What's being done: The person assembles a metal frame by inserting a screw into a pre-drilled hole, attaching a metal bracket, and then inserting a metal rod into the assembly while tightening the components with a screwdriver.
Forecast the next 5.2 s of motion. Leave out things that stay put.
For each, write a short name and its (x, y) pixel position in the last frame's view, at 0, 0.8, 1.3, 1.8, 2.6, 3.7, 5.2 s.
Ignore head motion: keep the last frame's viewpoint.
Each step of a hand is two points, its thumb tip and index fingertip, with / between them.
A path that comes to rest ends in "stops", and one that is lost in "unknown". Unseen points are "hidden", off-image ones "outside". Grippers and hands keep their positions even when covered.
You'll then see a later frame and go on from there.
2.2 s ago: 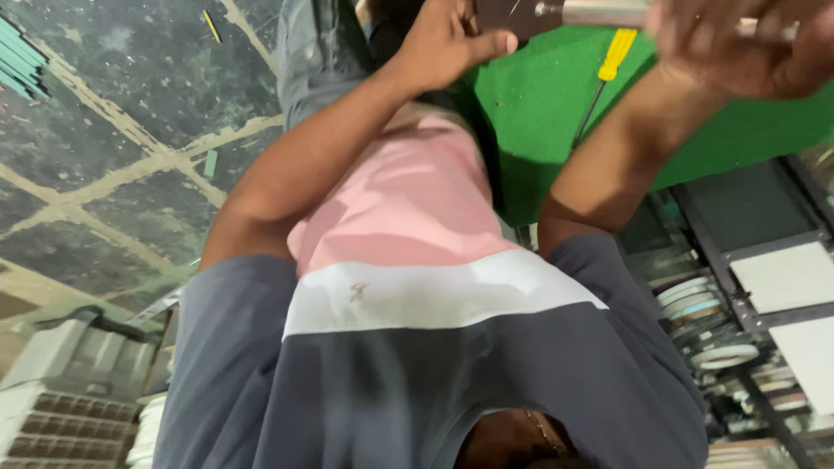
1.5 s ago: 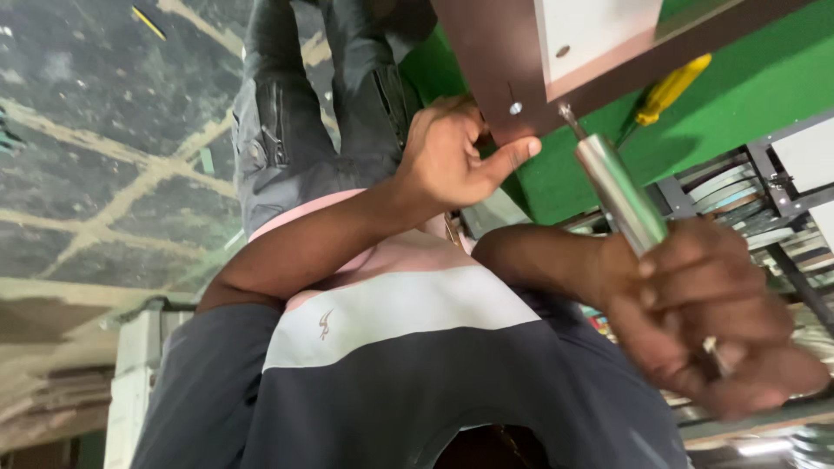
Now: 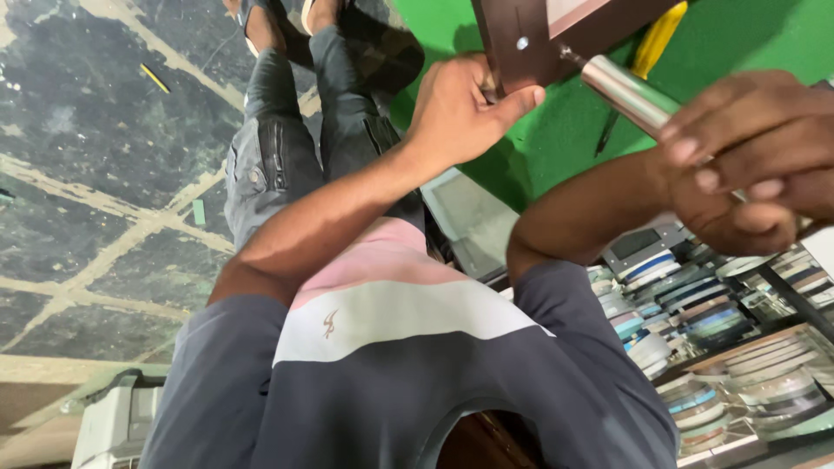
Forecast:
silver cylindrical screwdriver: (675, 128) (690, 142) (732, 103) (702, 158) (715, 139) (717, 95) (624, 144)
brown rectangular metal frame: (567, 33) (569, 18) (575, 2) (564, 7) (586, 10) outside outside
right hand: (775, 199)/(743, 182) (798, 183)/(771, 170) outside/(833, 125) (831, 239)/(809, 186) outside/(820, 205) outside (763, 334)/(733, 270)

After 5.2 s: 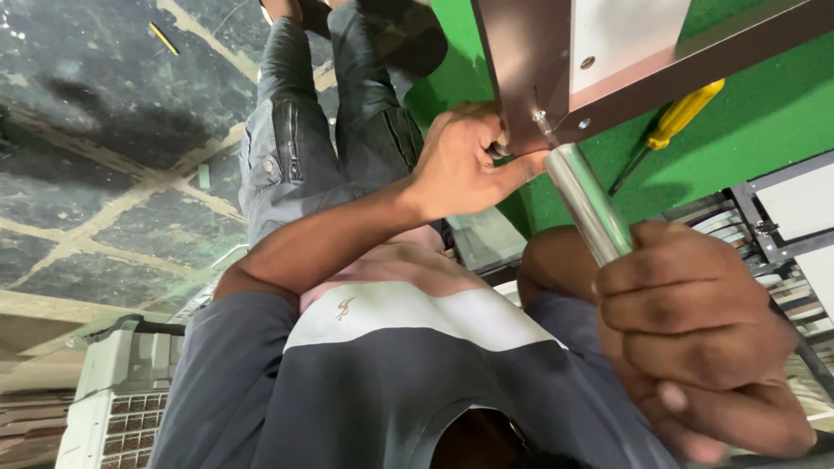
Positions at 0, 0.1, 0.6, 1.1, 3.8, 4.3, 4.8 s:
silver cylindrical screwdriver: (610, 248) (608, 244) (623, 214) (597, 112) hidden hidden hidden
brown rectangular metal frame: (606, 85) (606, 85) (611, 57) outside outside outside outside
left hand: (543, 163)/(528, 144) (543, 163)/(521, 146) (551, 124)/(532, 113) (529, 46)/(487, 52) outside stops
right hand: (711, 444)/(692, 379) (691, 414)/(679, 371) (718, 361)/(712, 299) (641, 85)/(660, 75) unknown

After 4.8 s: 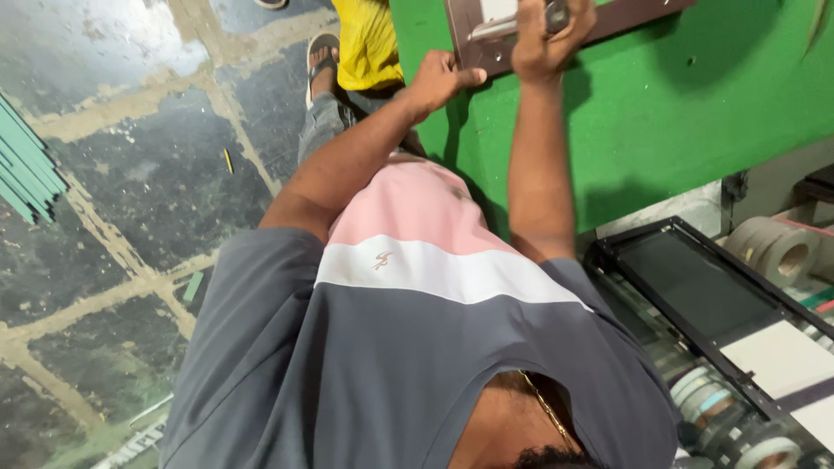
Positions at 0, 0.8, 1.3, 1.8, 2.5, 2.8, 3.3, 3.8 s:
silver cylindrical screwdriver: hidden (503, 29) (509, 17) (518, 30) (584, 83) (584, 117) (589, 89) (621, 120)
brown rectangular metal frame: (567, 23) outside (575, 20) (498, 40) (556, 39) (650, 56) hidden hidden
left hand: (486, 74)/(462, 80) (475, 83)/(459, 90) (478, 78)/(457, 85) (482, 80)/(464, 85) (484, 97)/(476, 74) (494, 117)/(483, 109) outside outside

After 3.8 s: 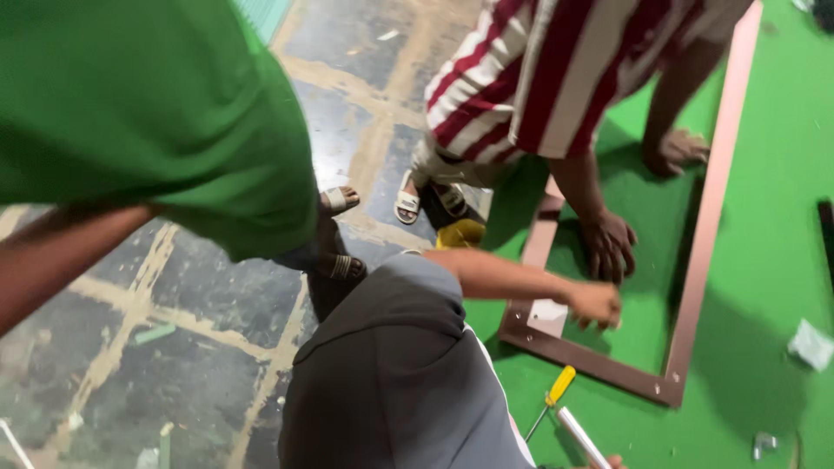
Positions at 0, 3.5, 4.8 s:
silver cylindrical screwdriver: (584, 439) hidden (673, 385)
brown rectangular metal frame: (632, 221) (640, 297) (698, 239)
left hand: (621, 334)/(613, 335) (521, 370)/(541, 339) (561, 367)/(582, 338)

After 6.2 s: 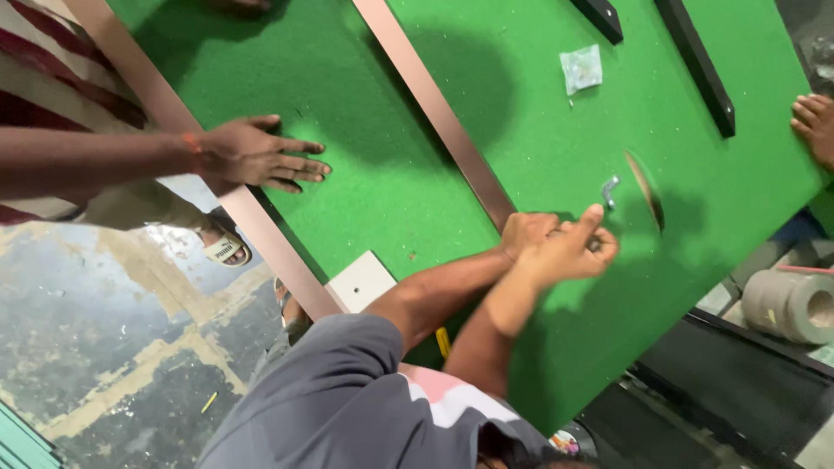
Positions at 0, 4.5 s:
brown rectangular metal frame: (313, 143) (401, 201)
left hand: (574, 236)/(557, 235) (606, 221)/(595, 202)

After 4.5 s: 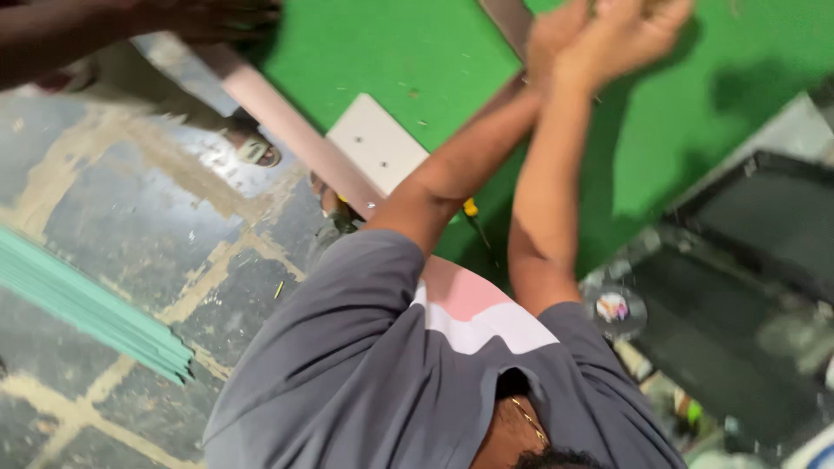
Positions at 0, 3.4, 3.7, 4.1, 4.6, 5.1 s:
silver cylindrical screwdriver: hidden hidden (585, 36) (589, 25) (593, 13) (637, 87)
brown rectangular metal frame: (365, 85) (335, 99) (335, 93) (356, 79) (375, 67) (352, 33)
left hand: (621, 51)/(606, 26) (595, 44)/(583, 25) (573, 61)/(577, 27) unknown

